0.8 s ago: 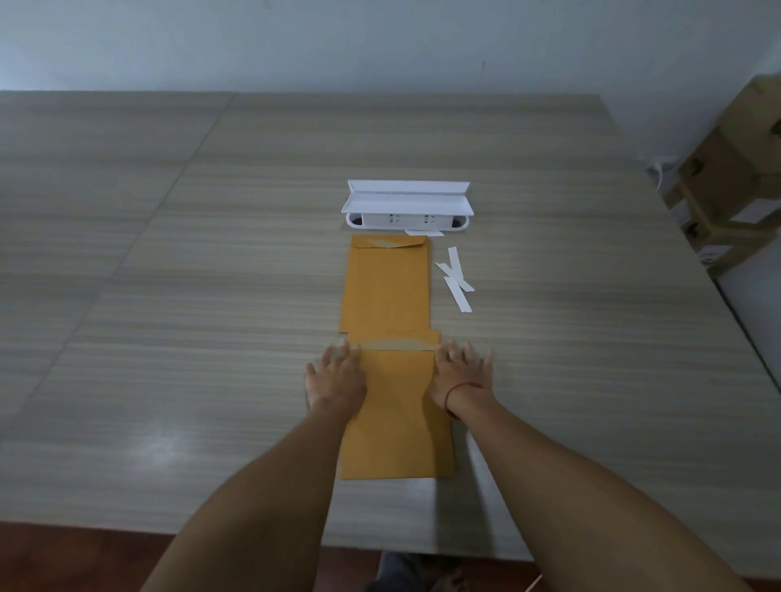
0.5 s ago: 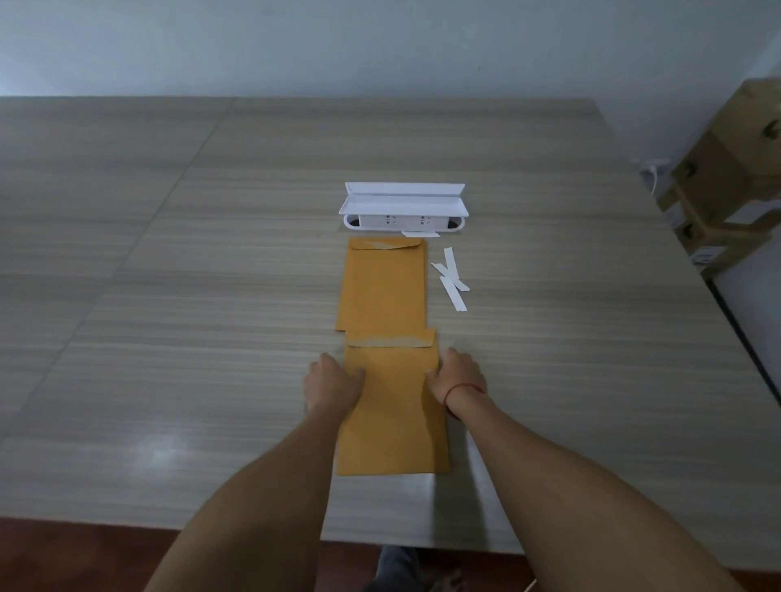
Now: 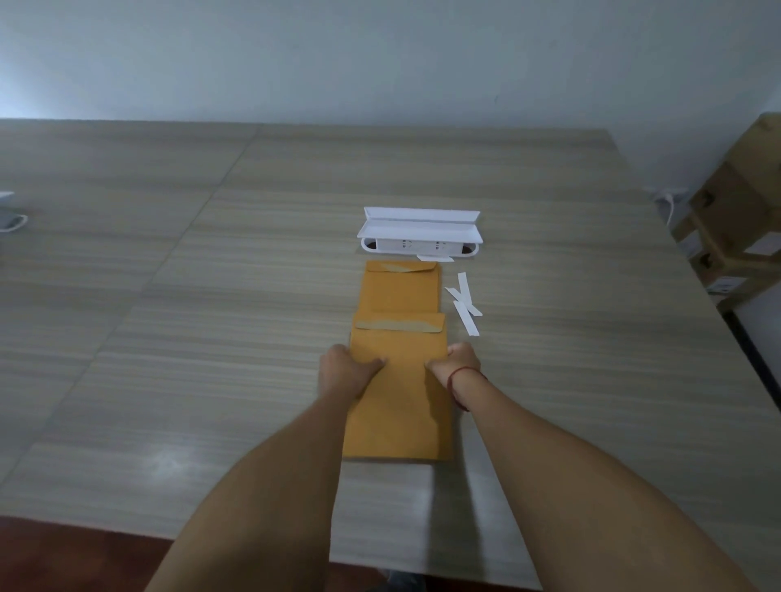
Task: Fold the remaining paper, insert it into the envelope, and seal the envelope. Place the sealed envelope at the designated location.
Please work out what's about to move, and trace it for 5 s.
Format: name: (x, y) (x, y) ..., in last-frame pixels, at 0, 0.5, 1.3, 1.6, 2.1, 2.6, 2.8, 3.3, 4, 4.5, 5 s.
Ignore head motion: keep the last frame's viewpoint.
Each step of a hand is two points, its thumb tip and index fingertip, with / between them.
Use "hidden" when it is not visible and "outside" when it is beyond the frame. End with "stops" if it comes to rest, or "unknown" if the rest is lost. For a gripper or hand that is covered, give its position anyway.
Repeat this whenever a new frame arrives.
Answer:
manila envelope: (398, 385) (397, 310) (394, 301) (413, 331) (405, 331) (397, 347) (411, 324) (746, 384) hidden hidden hidden
manila envelope: (400, 297) hidden hidden hidden (405, 326) (397, 342) hidden hidden hidden hidden hidden
left hand: (387, 356)/(355, 361) (384, 284)/(360, 291) (390, 289)/(349, 282) (406, 337)/(368, 316) (398, 337)/(358, 322) (395, 354)/(354, 336) (406, 330)/(365, 308) (755, 357)/(670, 308) unknown
right hand: (427, 362)/(433, 362) (415, 289)/(427, 296) (418, 288)/(438, 279) (443, 316)/(458, 311) (436, 325)/(452, 318) (435, 340)/(446, 333) (451, 323)/(463, 311) outside unknown

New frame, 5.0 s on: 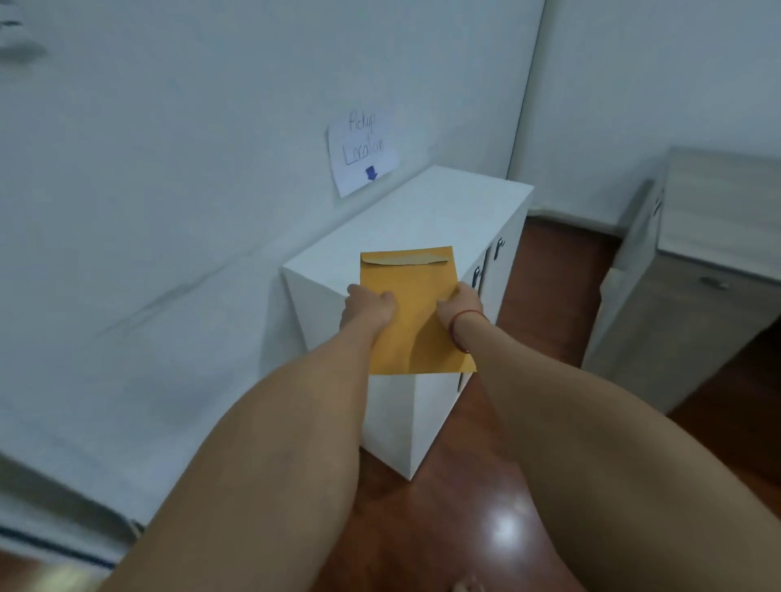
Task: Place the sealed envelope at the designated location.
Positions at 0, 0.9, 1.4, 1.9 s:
manila envelope: (412, 310) (408, 207) (402, 212) (401, 210)
left hand: (384, 294)/(359, 295) (397, 198)/(375, 213) (393, 206)/(376, 220) (390, 204)/(378, 218)
right hand: (446, 302)/(445, 297) (424, 189)/(421, 187) (412, 197)/(410, 200) (411, 196)/(408, 199)

